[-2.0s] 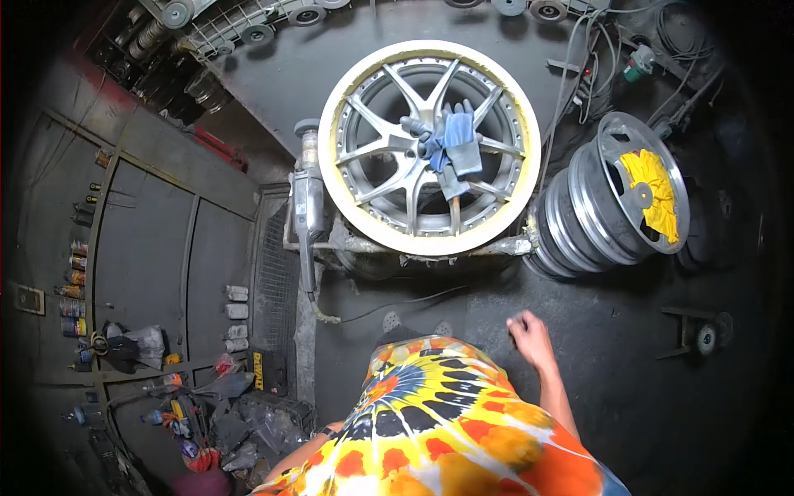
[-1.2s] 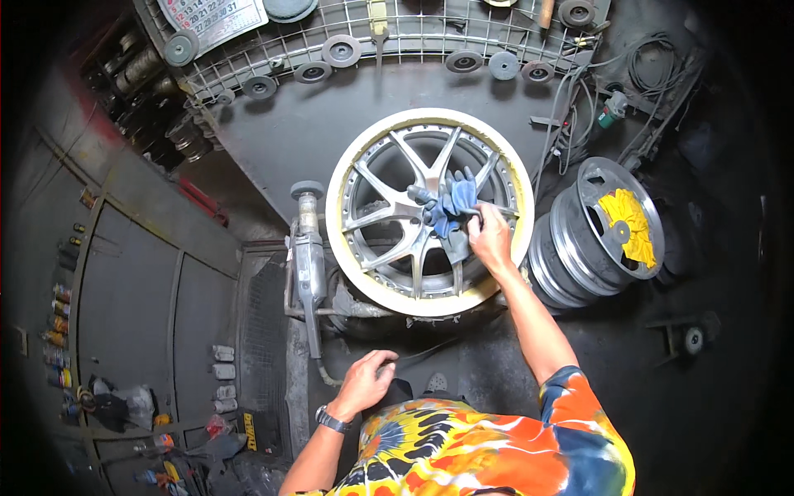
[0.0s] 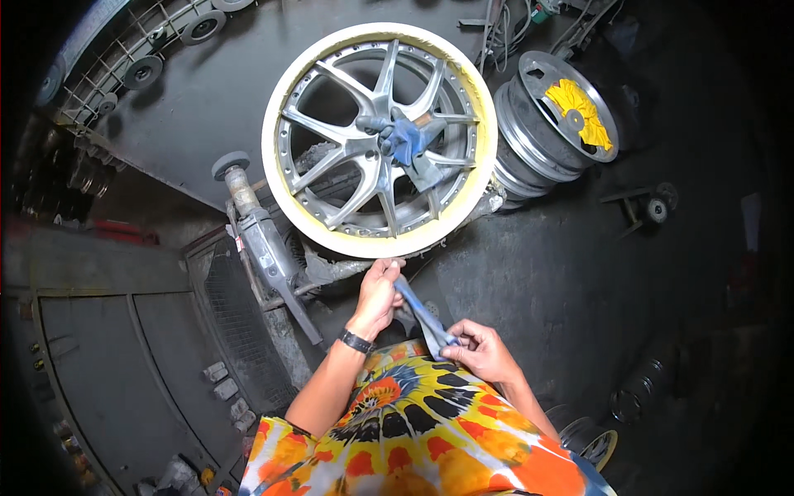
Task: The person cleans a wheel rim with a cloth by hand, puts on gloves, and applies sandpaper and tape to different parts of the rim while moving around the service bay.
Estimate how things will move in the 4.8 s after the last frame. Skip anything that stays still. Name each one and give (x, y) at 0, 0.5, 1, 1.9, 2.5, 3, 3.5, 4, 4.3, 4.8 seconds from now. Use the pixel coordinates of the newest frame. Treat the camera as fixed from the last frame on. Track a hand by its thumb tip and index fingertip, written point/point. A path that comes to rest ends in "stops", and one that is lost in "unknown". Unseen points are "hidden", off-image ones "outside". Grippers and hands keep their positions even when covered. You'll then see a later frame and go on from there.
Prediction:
blue and grey work glove: (426, 317) (454, 308) (495, 343) (499, 363) (491, 344) (507, 341) (451, 333) (409, 354) (419, 343) (497, 383)
left hand: (398, 262)/(404, 263) (455, 319)/(451, 310) (492, 340)/(485, 336) (528, 371)/(515, 335) (509, 346)/(493, 309) (507, 363)/(501, 341) (451, 320)/(448, 302) (386, 310)/(389, 284) (383, 284)/(416, 266) (520, 391)/(531, 352)
right hand: (444, 345)/(446, 338) (467, 321)/(461, 312) (496, 349)/(500, 334) (479, 356)/(480, 350) (486, 344)/(483, 336) (518, 328)/(515, 323) (473, 360)/(481, 355) (433, 400)/(442, 395) (440, 408)/(451, 400) (482, 357)/(467, 357)

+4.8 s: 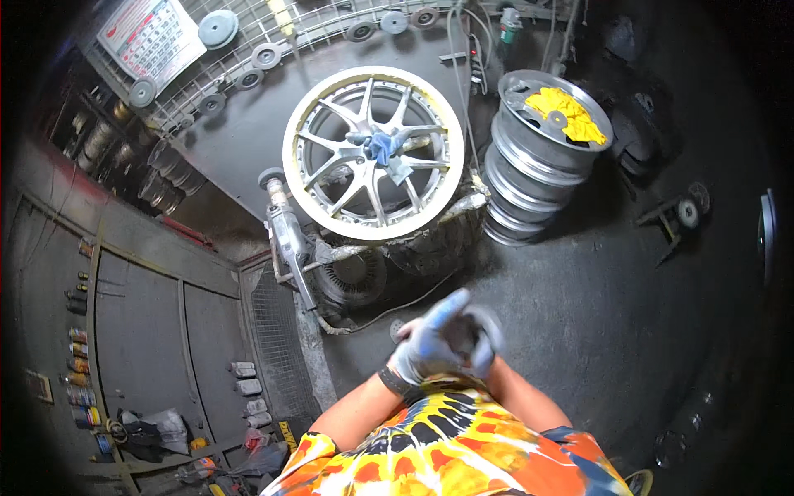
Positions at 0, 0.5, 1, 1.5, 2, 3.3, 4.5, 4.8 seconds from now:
blue and grey work glove: (444, 341) (436, 305) hidden hidden hidden hidden hidden hidden
blue and grey work glove: (385, 149) (385, 149) (385, 149) (389, 159) (465, 178) (470, 292) (474, 280) (459, 270)
left hand: (445, 329)/(473, 302) (441, 268)/(456, 277) (308, 164)/(350, 138) (370, 168)/(374, 170) (410, 188)/(412, 186) (465, 296)/(465, 288) (462, 264)/(466, 262) (478, 275)/(483, 269)
right hand: (444, 327)/(430, 327) (420, 265)/(418, 275) (379, 227)/(387, 219) (412, 175)/(419, 172) (512, 182)/(522, 177) (482, 287)/(489, 289) (473, 293)/(478, 280) (465, 301)/(464, 282)

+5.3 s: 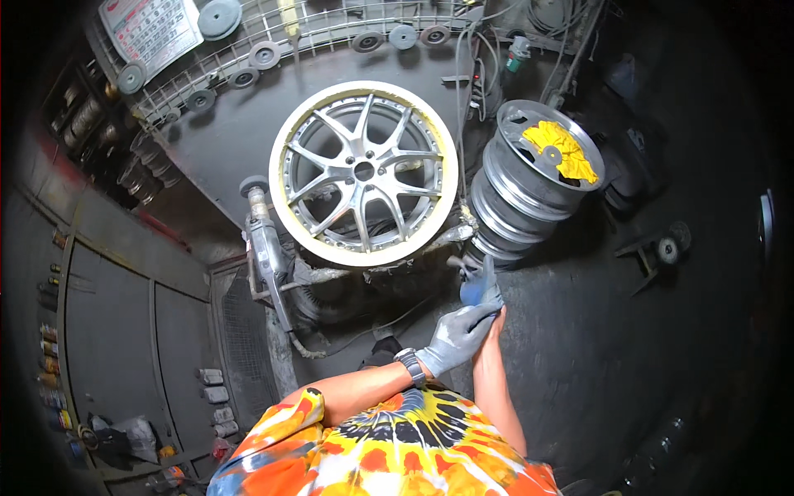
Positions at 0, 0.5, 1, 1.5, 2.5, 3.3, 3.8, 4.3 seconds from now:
blue and grey work glove: (479, 285) (483, 293) (474, 290) (499, 292) hidden hidden hidden hidden
left hand: (488, 319)/(495, 305) (495, 337)/(502, 326) (496, 347)/(502, 337) (475, 327)/(488, 306) (475, 347)/(470, 335) (452, 345)/(457, 337) (480, 342)/(476, 339) (464, 339)/(464, 331)
right hand: (486, 267)/(475, 260) (487, 263)/(469, 263) (479, 254)/(470, 242) (505, 256)/(510, 245) (428, 331)/(432, 312) (417, 332)/(414, 312) (421, 329)/(412, 309) (441, 303)/(449, 296)

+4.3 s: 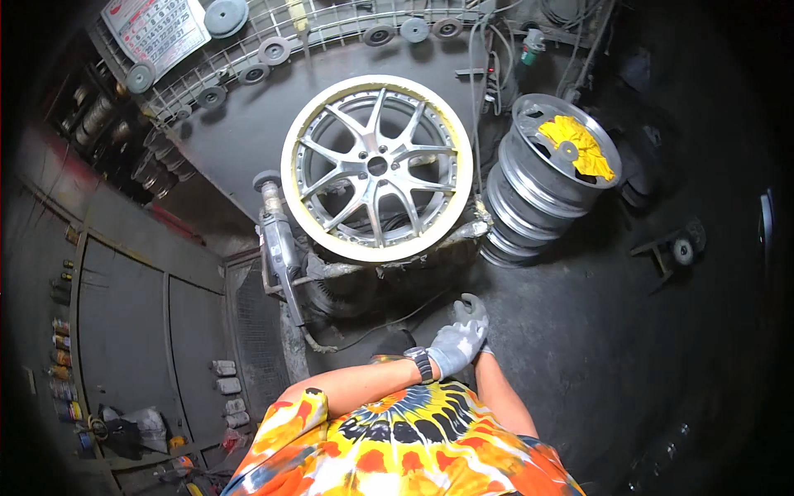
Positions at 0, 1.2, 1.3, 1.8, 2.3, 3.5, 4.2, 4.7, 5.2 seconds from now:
left hand: (475, 337)/(476, 329) (303, 229)/(312, 240) (303, 226)/(312, 237) (296, 209)/(307, 224) (304, 249)/(309, 251) (591, 277)/(588, 281) (600, 212)/(599, 217) (599, 196)/(600, 201) (596, 191)/(595, 194)
right hand: (455, 299)/(462, 292) (460, 231)/(450, 238) (462, 229)/(452, 236) (470, 217)/(461, 228) (460, 234)/(450, 245) (609, 350)/(607, 346) (641, 207)/(638, 211) (603, 112)/(599, 114) (548, 87)/(544, 87)

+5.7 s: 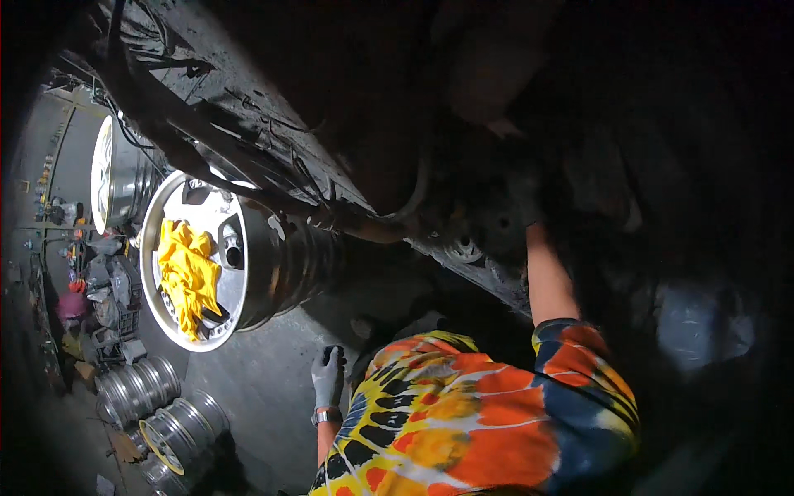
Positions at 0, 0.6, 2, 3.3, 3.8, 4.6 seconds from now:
white sandpaper strips: hidden hidden (498, 189) (219, 431) (165, 404) (107, 321)
left hand: (333, 346)/(339, 347) (339, 355)/(344, 354) (355, 331)/(356, 327) (212, 437)/(210, 422) (164, 414)/(169, 402) (102, 331)/(103, 325)
right hand: (512, 155)/(509, 146) (473, 136)/(466, 128) (516, 213)/(514, 196) (220, 426)/(224, 421) (158, 393)/(163, 392) (109, 317)/(116, 313)

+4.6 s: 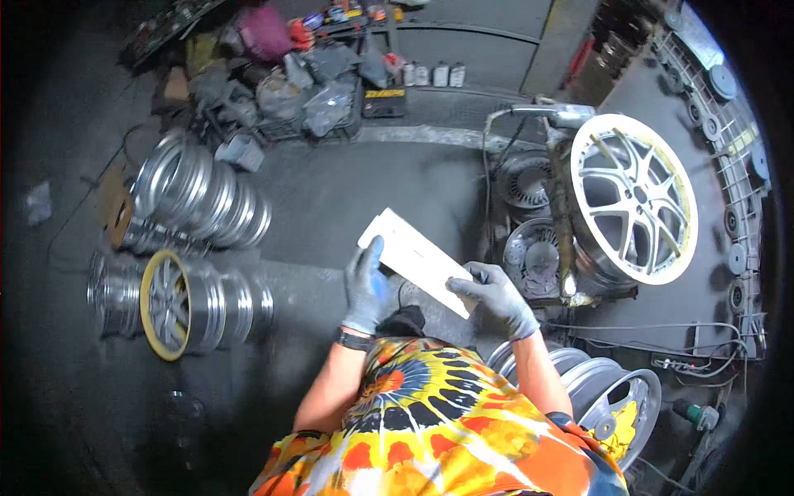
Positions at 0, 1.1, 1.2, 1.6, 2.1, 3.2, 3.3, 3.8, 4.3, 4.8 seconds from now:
white sandpaper strips: (418, 260) (516, 109) (517, 106) (527, 101) (517, 93) (576, 135) (574, 139) stops
left hand: (378, 241)/(388, 234) (488, 103)/(491, 109) (508, 94)/(510, 103) (530, 94)/(533, 107) (525, 87)/(522, 98) (584, 121)/(585, 120) (583, 124)/(584, 121) (579, 127)/(580, 121) (580, 128)/(586, 121) (574, 126)/(569, 121)
right hand: (449, 281)/(452, 282) (544, 107)/(540, 115) (543, 103)/(539, 112) (556, 106)/(550, 108) (516, 232)/(530, 248) (560, 164)/(576, 153) (559, 166)/(573, 157) (554, 171)/(562, 167) (553, 174)/(562, 170) (563, 161)/(571, 164)

